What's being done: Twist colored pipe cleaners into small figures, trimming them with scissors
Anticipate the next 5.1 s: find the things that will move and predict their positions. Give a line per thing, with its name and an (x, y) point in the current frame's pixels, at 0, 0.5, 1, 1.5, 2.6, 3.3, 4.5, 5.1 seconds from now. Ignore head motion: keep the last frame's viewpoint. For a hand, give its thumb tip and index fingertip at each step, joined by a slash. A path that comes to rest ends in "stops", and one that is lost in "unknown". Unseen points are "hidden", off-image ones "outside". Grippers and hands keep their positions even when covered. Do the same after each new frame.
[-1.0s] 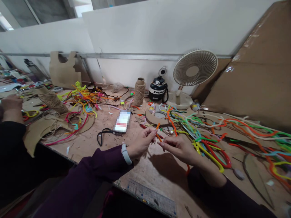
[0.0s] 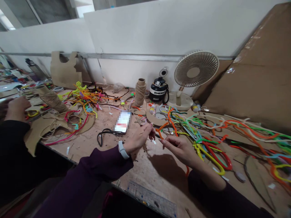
orange pipe cleaner: (161, 135) (161, 140) (161, 138) (161, 138) (169, 157) (165, 143) (166, 144) (163, 139)
left hand: (153, 123)/(153, 134) (158, 131)/(155, 139) (158, 134)/(157, 141) (160, 134)/(157, 142) (168, 153)/(157, 155) (170, 146)/(163, 152) (165, 148)/(165, 147) (160, 141)/(159, 146)
right hand: (160, 141)/(164, 150) (161, 141)/(160, 146) (161, 144)/(161, 147) (158, 145)/(160, 150) (167, 154)/(169, 156) (170, 143)/(168, 145) (173, 143)/(173, 147) (168, 145)/(167, 146)

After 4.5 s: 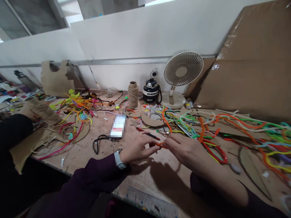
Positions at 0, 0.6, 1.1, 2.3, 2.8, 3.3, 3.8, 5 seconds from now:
orange pipe cleaner: (161, 145) (157, 140) (157, 140) (157, 142) (156, 140) (156, 141) (158, 143) (158, 140)
left hand: (160, 148)/(160, 147) (155, 141)/(154, 147) (153, 135)/(153, 145) (157, 136)/(153, 147) (156, 134)/(153, 143) (156, 136)/(152, 144) (157, 138)/(152, 146) (154, 133)/(152, 142)
right hand: (166, 143)/(168, 146) (162, 145)/(161, 147) (162, 140)/(161, 142) (162, 145)/(158, 146) (160, 146)/(156, 147) (160, 147)/(155, 146) (160, 136)/(162, 146) (159, 136)/(157, 141)

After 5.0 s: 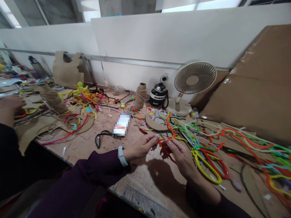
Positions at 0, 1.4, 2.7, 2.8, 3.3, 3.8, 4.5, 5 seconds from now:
orange pipe cleaner: (164, 144) (168, 153) (166, 150) (164, 147) (162, 142) stops
left hand: (160, 137)/(156, 145) (166, 151)/(160, 157) (163, 150)/(166, 154) (163, 148)/(164, 153) (161, 142)/(161, 143) (162, 139)/(158, 150) (160, 138)/(156, 151) (159, 137)/(155, 149)
right hand: (166, 140)/(161, 145) (170, 147)/(167, 150) (170, 147)/(168, 149) (169, 148)/(168, 149) (169, 146)/(163, 145) (167, 147)/(160, 144) (170, 151)/(160, 147) (166, 151)/(158, 145)

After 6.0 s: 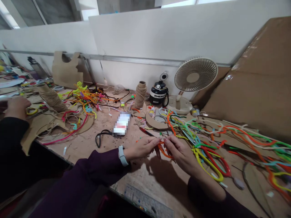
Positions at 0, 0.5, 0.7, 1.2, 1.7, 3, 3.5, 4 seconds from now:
orange pipe cleaner: (162, 149) (163, 145) (163, 144) (163, 146) (159, 139) (161, 154) (164, 147) (163, 147)
left hand: (161, 136)/(161, 152) (157, 134)/(155, 145) (158, 134)/(155, 146) (160, 137)/(155, 146) (157, 134)/(155, 141) (162, 150)/(154, 153) (163, 140)/(159, 148) (163, 142)/(159, 149)
right hand: (165, 138)/(166, 146) (167, 137)/(167, 145) (167, 137)/(167, 146) (166, 138)/(167, 147) (158, 146)/(157, 152) (168, 149)/(163, 150) (172, 143)/(166, 143) (172, 145)/(165, 144)

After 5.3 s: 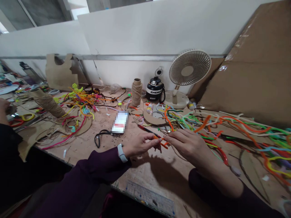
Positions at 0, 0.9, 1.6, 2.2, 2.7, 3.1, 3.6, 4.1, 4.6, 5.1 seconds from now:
left hand: (160, 140)/(159, 147) (156, 138)/(157, 145) (158, 143)/(157, 149) (161, 142)/(159, 150) (157, 141)/(158, 149) (158, 143)/(159, 149) (156, 141)/(157, 150) (160, 144)/(157, 152) (162, 145)/(158, 155) (162, 148)/(159, 156)
right hand: (170, 139)/(163, 138) (170, 139)/(165, 140) (169, 139)/(164, 141) (169, 139)/(165, 141) (169, 139)/(165, 142) (167, 140)/(165, 143) (167, 141)/(164, 144) (166, 142)/(164, 144) (165, 143)/(163, 143) (166, 141)/(164, 142)

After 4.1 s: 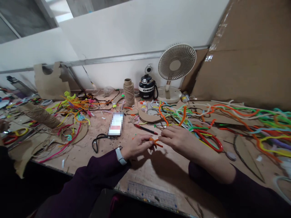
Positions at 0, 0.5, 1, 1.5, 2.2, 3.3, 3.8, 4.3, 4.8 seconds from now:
orange pipe cleaner: (156, 142) (157, 143) (158, 142) (158, 139) (158, 138) (150, 133) (150, 134) (152, 133) (153, 136)
left hand: (155, 141)/(154, 149) (157, 142)/(155, 152) (157, 145)/(156, 152) (156, 143)/(156, 146) (155, 142)/(158, 143) (149, 127)/(150, 142) (148, 126)/(149, 141) (150, 130)/(149, 142) (149, 133)/(148, 143)
right hand: (161, 138)/(160, 140) (160, 139)/(159, 140) (161, 137)/(159, 138) (162, 138)/(160, 138) (162, 137)/(161, 138) (158, 139)/(151, 136) (157, 140)/(152, 137) (158, 140)/(151, 137) (155, 135)/(153, 139)

